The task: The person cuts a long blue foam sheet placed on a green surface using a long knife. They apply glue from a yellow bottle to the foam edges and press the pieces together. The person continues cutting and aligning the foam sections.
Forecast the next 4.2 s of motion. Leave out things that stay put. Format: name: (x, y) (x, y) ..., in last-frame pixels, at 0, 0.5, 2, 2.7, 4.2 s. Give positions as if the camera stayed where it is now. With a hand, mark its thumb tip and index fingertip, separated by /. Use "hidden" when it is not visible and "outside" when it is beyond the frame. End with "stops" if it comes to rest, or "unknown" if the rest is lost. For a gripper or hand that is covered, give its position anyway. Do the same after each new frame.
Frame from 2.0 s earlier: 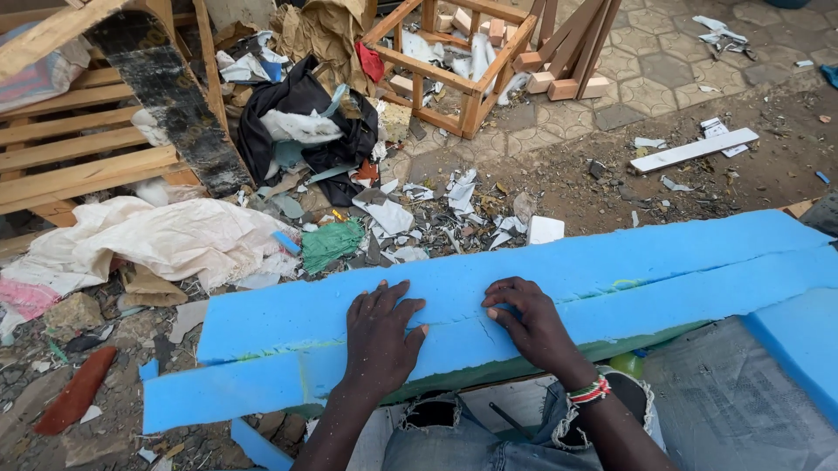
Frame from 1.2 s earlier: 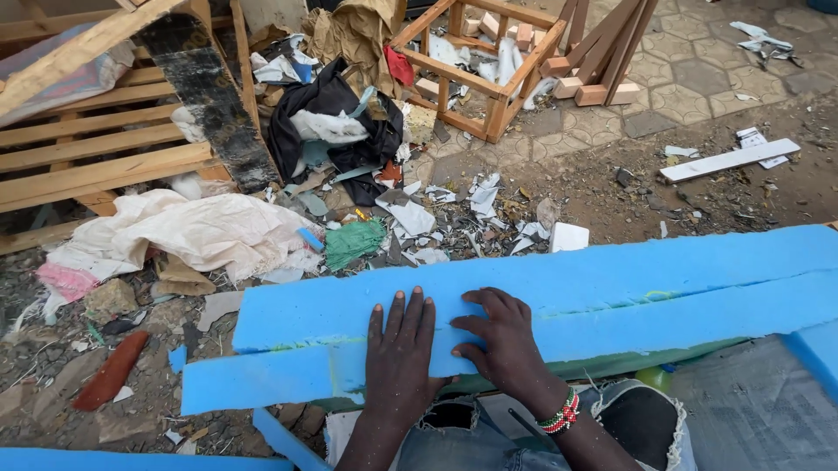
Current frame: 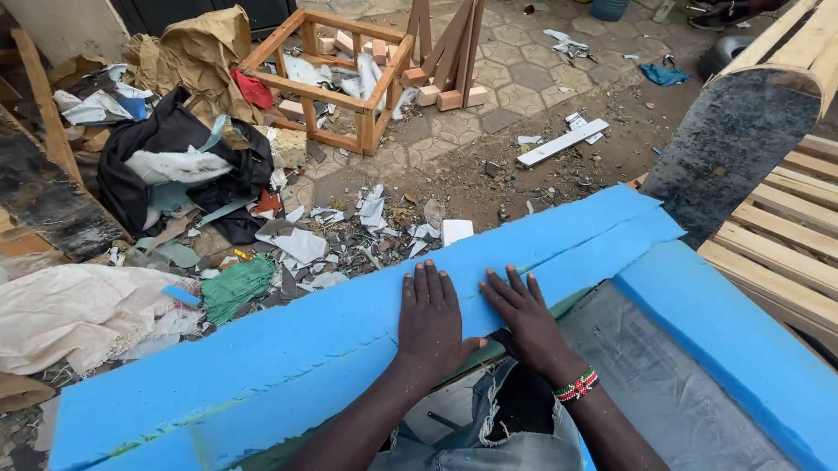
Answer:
left hand: (488, 345)/(445, 277) (465, 308)/(446, 281) (527, 291)/(484, 243) (529, 284)/(500, 247) (540, 282)/(504, 245)
right hand: (491, 332)/(477, 283) (493, 324)/(475, 300) (523, 315)/(551, 247) (517, 302)/(526, 246) (577, 144)/(615, 128)

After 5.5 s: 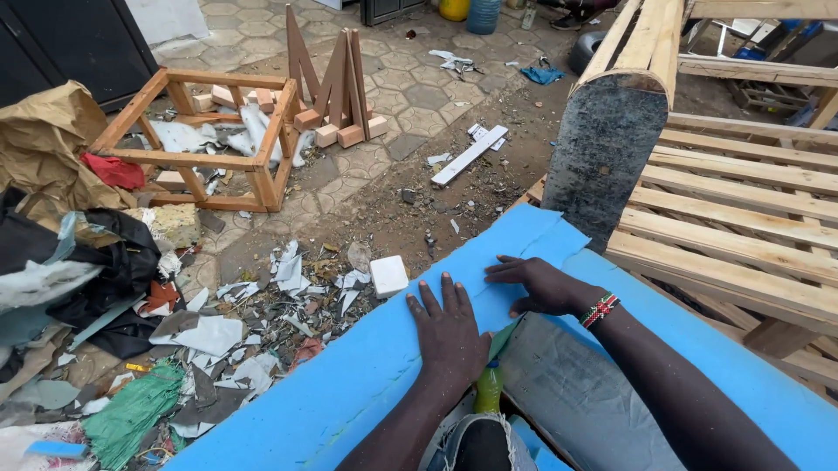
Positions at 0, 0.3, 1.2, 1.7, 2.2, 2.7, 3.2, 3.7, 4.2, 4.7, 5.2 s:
left hand: (492, 337)/(459, 284) (494, 336)/(460, 284) outside/(256, 429) outside/(255, 436) outside/(274, 454) outside/(270, 446) outside/(272, 448) outside outside outside/(286, 443) (363, 404)/(351, 402)
right hand: (506, 317)/(484, 281) (490, 286)/(488, 291) (414, 406)/(375, 340) (406, 365)/(385, 342) (342, 438)/(331, 424) (333, 415)/(336, 417) (331, 432)/(326, 427) (326, 432)/(312, 414) (317, 429)/(312, 425) (381, 380)/(372, 376) (385, 382)/(386, 381)

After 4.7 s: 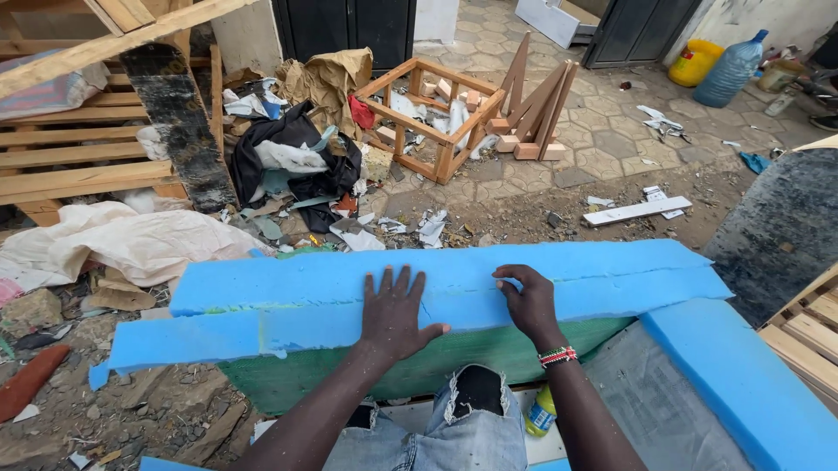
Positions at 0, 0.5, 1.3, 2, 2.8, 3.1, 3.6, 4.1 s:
left hand: (448, 330)/(423, 279) (471, 296)/(465, 290) (339, 351)/(329, 305) (361, 326)/(338, 286) (434, 303)/(429, 296) (429, 295)/(427, 293) (256, 343)/(223, 317) (258, 348)/(219, 324)
right hand: (494, 281)/(490, 275) (492, 293)/(493, 292) (374, 326)/(377, 296) (385, 306)/(388, 302) (449, 301)/(448, 296) (446, 298)/(446, 300) (393, 314)/(398, 294) (232, 329)/(230, 307)

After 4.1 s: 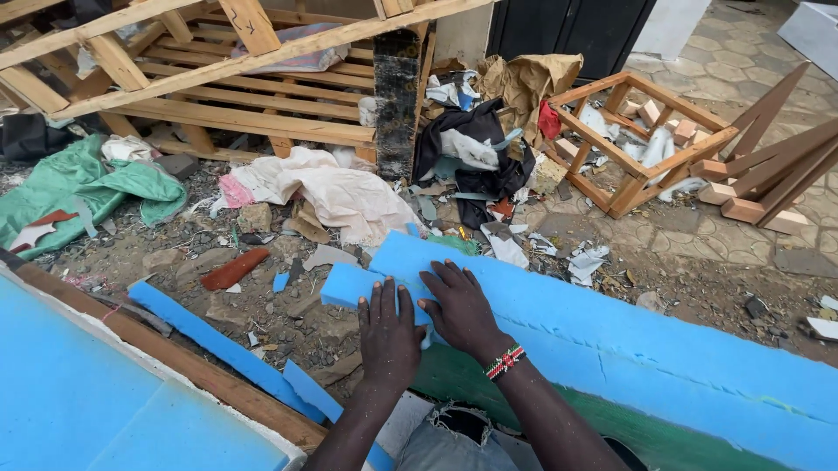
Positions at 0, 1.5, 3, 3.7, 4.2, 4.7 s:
long knife: hidden hidden hidden outside outside (562, 337)
left hand: (426, 323)/(405, 289) (431, 316)/(379, 266) (429, 309)/(446, 261) (415, 342)/(431, 260) (371, 241)/(354, 209) (365, 257)/(356, 261)
right hand: (418, 299)/(420, 278) (422, 273)/(413, 269) (455, 316)/(460, 286) outside unknown

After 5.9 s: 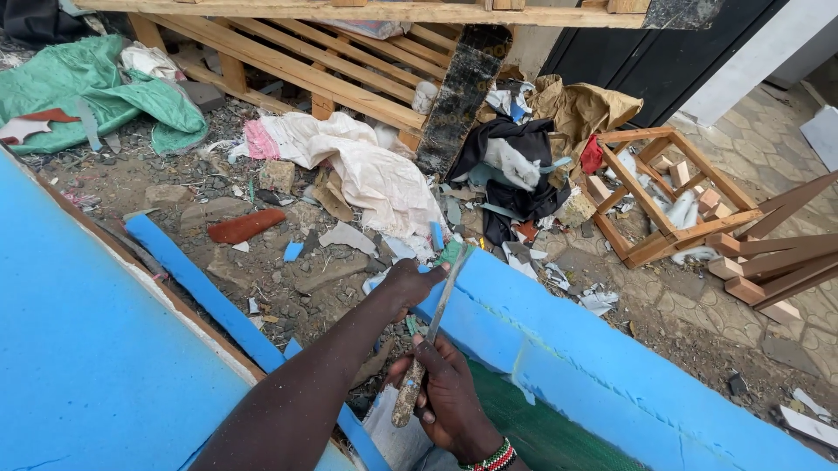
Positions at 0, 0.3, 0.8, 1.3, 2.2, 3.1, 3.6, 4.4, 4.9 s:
long knife: (433, 330) (429, 331) (424, 341) (424, 341) (458, 374) (617, 424) (591, 379) (543, 295) (601, 279)
small blue foam offcut: (426, 296) (423, 298) (431, 299) (430, 296) (404, 339) stops
left hand: (448, 261)/(414, 263) (449, 261)/(413, 263) (451, 262)/(417, 267) (450, 260)/(415, 265) (416, 239)/(361, 228) (535, 324)/(492, 266) (504, 363)/(527, 296) (543, 385)/(561, 313) (547, 379)/(559, 299)
right hand: (416, 336)/(411, 339) (420, 345)/(402, 340) (415, 341)/(403, 350) (421, 333)/(406, 349) (450, 416)/(435, 433) outside unknown

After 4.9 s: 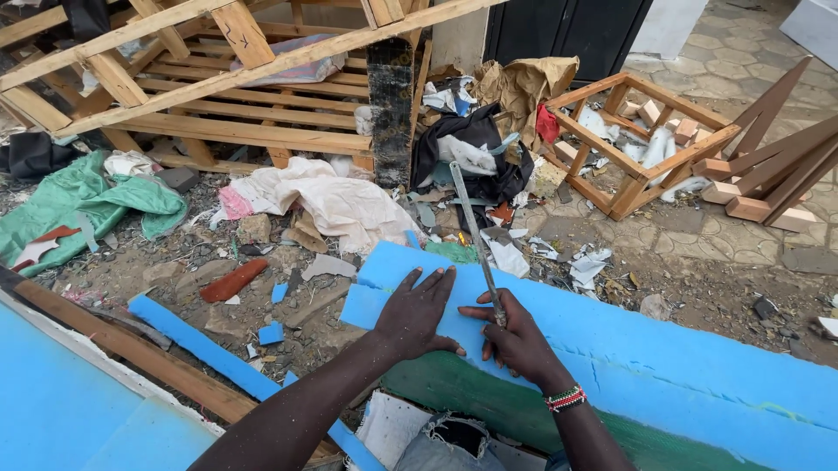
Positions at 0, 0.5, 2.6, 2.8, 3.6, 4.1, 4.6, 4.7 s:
long knife: (478, 245) (525, 257) hidden outside outside outside outside outside
left hand: (461, 350)/(456, 273) (462, 354)/(463, 283) outside/(789, 394) outside/(819, 394) outside (812, 377)/(745, 343) (809, 402)/(754, 358) (820, 404)/(756, 362)
right hand: (491, 330)/(477, 306) (500, 320)/(494, 298) unknown

